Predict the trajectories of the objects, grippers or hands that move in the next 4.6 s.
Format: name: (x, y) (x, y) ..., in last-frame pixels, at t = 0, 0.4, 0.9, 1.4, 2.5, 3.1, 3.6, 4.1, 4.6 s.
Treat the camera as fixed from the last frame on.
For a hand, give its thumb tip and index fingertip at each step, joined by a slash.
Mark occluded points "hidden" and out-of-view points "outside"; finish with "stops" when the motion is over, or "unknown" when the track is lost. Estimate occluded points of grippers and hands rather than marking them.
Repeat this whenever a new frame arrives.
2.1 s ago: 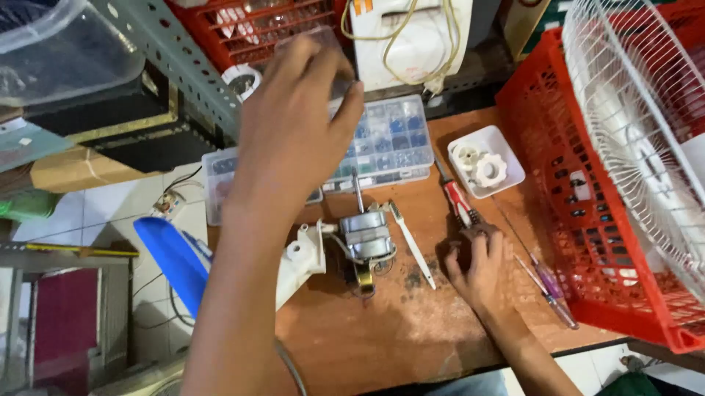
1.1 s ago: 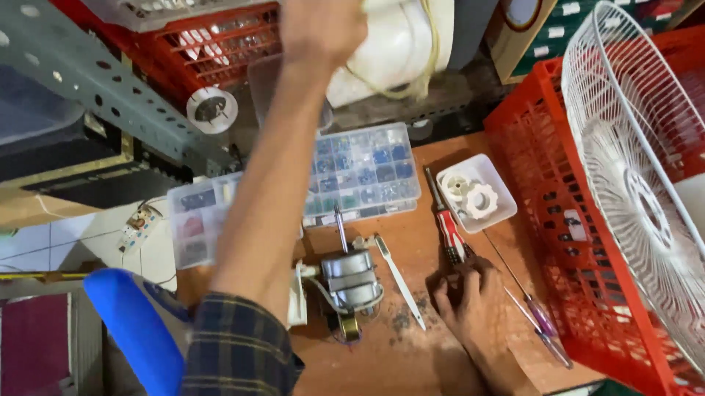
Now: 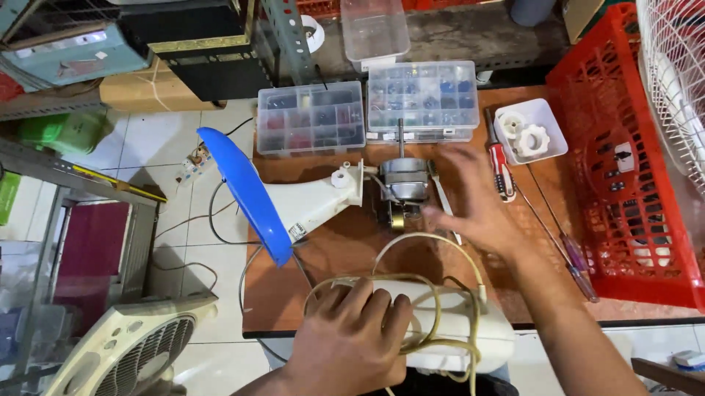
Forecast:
white hand mixer with cord: (424, 324) (388, 288) (382, 280) (376, 279) (376, 279) (376, 279) (376, 279) (381, 231) (379, 235)
fan stand with blue base and motor: (303, 206) (300, 206) (319, 196) (315, 191) (364, 126) (361, 142) stops
left hand: (375, 326)/(383, 324) (348, 302)/(366, 276) (344, 288)/(358, 263) (290, 232)/(240, 191) (351, 168)/(331, 156) (343, 193)/(319, 190) (364, 336)/(354, 269) (373, 248)/(352, 223) (339, 258)/(334, 219)
right hand: (429, 218)/(440, 156) (405, 238)/(386, 172) (438, 224)/(411, 159) (427, 211)/(430, 152) (475, 141)/(484, 85) (464, 163)/(498, 106) (453, 208)/(469, 193) (482, 191)/(501, 177) (490, 193)/(504, 177)

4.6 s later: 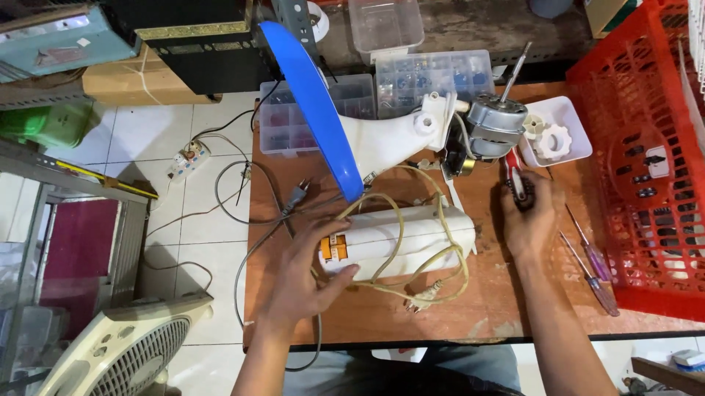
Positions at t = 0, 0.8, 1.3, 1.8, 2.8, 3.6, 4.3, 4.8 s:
white hand mixer with cord: (397, 242) (407, 245) (414, 245) (415, 253) (400, 281) (418, 273) stops
screwdriver with stars-and-stripes handle: (515, 178) (544, 200) (537, 208) (533, 207) (532, 206) (534, 213) (529, 213) (592, 216)
left hand: (355, 269)/(349, 226) (360, 240)/(358, 224) (435, 251)/(435, 208) (395, 213)/(398, 213) (378, 303)/(372, 302) (343, 332)/(364, 322) (326, 270)/(317, 248) (407, 378)/(401, 313)
right hand: (509, 194)/(526, 177) (591, 198)/(580, 204) (581, 201)/(567, 199) (568, 199)/(557, 202) (561, 197)/(553, 199) (585, 209)/(577, 208) (579, 206)/(574, 205) (643, 218)/(621, 204)

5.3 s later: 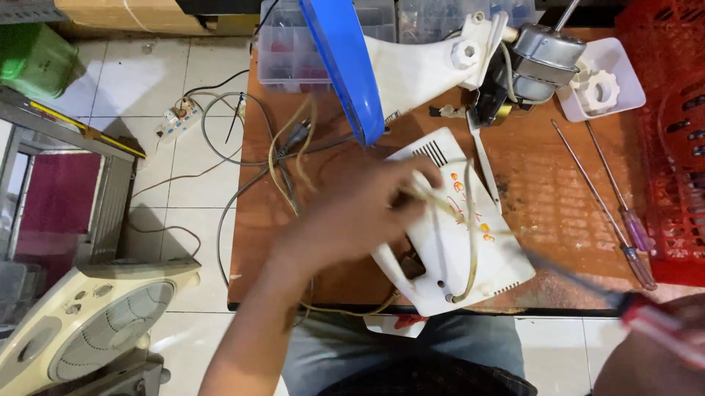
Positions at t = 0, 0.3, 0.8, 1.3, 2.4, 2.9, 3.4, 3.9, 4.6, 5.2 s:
white hand mixer with cord: (446, 225) (446, 225) (444, 216) (458, 207) (458, 212) (460, 214) (454, 215) (453, 214) (451, 200) (457, 195)
screwdriver with stars-and-stripes handle: (592, 262) (544, 330) (529, 343) (591, 320) (564, 330) (571, 317) (540, 294) (537, 291) (531, 258) (533, 249)
left hand: (418, 210)/(435, 193) (387, 189)/(387, 154) (430, 322)/(444, 251) (466, 280)/(450, 271) (445, 287)/(426, 290) (475, 299)/(453, 256) (468, 295)/(439, 257) (466, 294)/(436, 261) (471, 287)/(450, 243) (478, 277)/(450, 239)

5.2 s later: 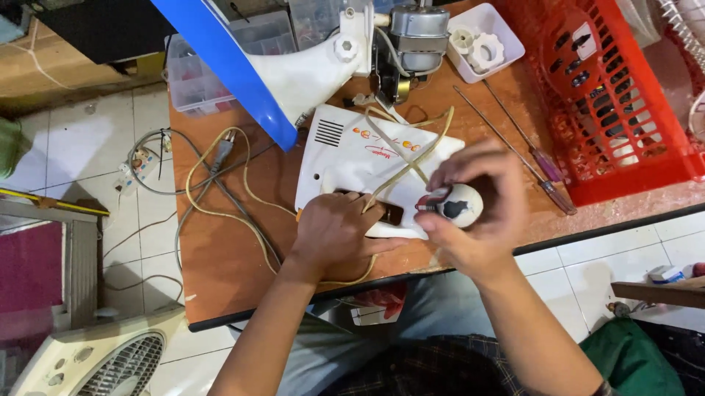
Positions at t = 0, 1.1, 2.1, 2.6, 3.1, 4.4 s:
fan stand with blue base and motor: (295, 79) (295, 82) outside outside outside outside
screwdriver with stars-and-stripes handle: (446, 204) (440, 222) stops
left hand: (405, 241)/(375, 214) (223, 32)/(211, 67) outside outside outside outside
right hand: (416, 223)/(448, 177) (406, 46)/(448, 20) outside outside outside outside

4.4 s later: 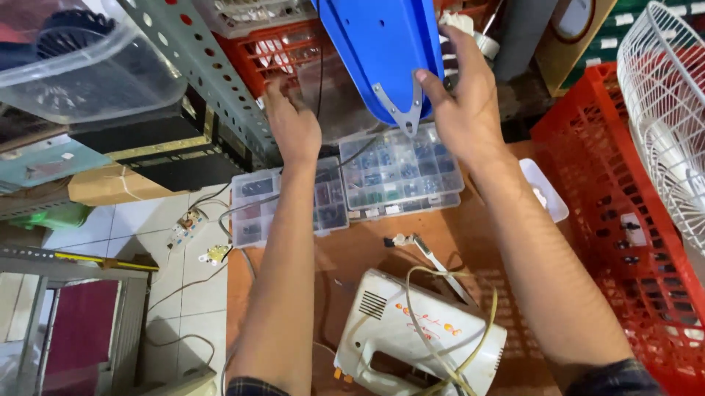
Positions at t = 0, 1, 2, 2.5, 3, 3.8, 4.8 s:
fan stand with blue base and motor: (413, 61) (410, 67) (397, 70) (393, 63) (394, 64) (399, 69) (399, 69)
empty clear plastic container: (336, 110) (275, 148) (335, 251) (482, 165) (524, 137) (499, 146) (524, 138)
small white tub with fan knobs: (543, 191) (543, 191) (543, 191) (543, 191) (543, 191) (543, 191) (536, 227)
left hand: (288, 95)/(295, 88) (246, 198)/(232, 190) (289, 252)/(295, 234) (427, 176)/(429, 172) (491, 164)/(487, 168) (493, 183)/(487, 199) (500, 233)/(504, 229)
right hand: (422, 71)/(439, 27) (413, 74)/(430, 32) (403, 80)/(418, 41) (395, 81)/(414, 47) (394, 82)/(415, 48) (493, 185)/(500, 165) (533, 185)/(532, 185)

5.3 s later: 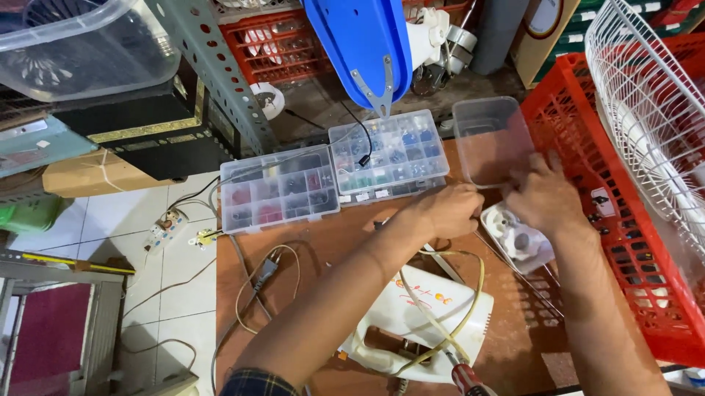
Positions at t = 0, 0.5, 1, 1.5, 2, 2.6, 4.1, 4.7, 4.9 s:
white hand mixer with cord: (421, 324) (421, 324) (410, 318) (414, 299) (388, 255) (393, 251) stops
screwdriver with stars-and-stripes handle: (469, 382) (469, 382) (469, 382) (483, 373) (462, 285) (487, 296) (477, 287) stops
left hand: (471, 220)/(473, 220) (421, 213)/(425, 205) (364, 325)/(347, 250) (454, 372)/(468, 305) (431, 302)/(434, 236) (444, 291)/(438, 269) (443, 290)/(442, 266) (445, 288)/(432, 273) (445, 289)/(448, 263)
right hand: (503, 187)/(505, 180) (488, 198)/(499, 179) (491, 291)/(476, 269) outside/(497, 376) (446, 297)/(450, 294) (507, 310)/(489, 299) (467, 328)/(522, 276) (492, 323)/(503, 277) (464, 329)/(505, 277)

